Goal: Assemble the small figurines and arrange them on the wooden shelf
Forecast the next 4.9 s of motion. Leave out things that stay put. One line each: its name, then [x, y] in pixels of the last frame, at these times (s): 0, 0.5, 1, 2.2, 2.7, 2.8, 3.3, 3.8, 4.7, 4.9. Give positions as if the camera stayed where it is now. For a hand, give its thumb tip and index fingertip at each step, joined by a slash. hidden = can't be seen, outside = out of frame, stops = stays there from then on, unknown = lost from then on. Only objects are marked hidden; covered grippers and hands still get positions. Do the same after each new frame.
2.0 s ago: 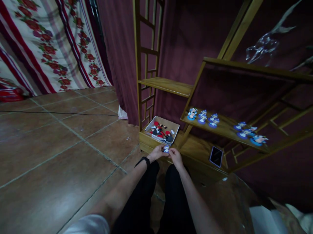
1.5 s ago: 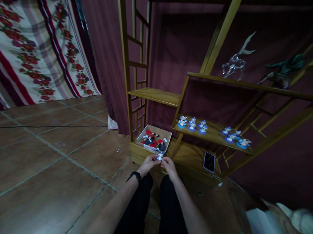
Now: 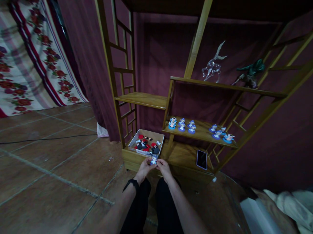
small white and purple figurine on a round purple base: [154, 161] [157, 161] [156, 161] [155, 162] [156, 163] [156, 162] [156, 162] [157, 162] [161, 158] [161, 158]
left hand: [156, 165]/[153, 161] [156, 161]/[155, 161] [156, 160]/[154, 161] [154, 162]/[153, 162] [156, 163]/[154, 163] [156, 163]/[154, 163] [155, 164]/[154, 163] [156, 167]/[157, 162] [157, 167]/[161, 162] [157, 167]/[161, 162]

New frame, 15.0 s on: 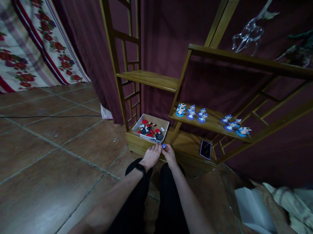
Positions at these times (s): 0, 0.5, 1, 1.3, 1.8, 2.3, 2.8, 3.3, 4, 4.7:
left hand: [159, 152]/[161, 146] [161, 151]/[163, 145] [161, 147]/[158, 144] [161, 145]/[160, 146] [162, 147]/[160, 146] [161, 148]/[161, 147] [160, 147]/[160, 149] [156, 143]/[157, 151] [160, 147]/[159, 148] [159, 147]/[159, 145]

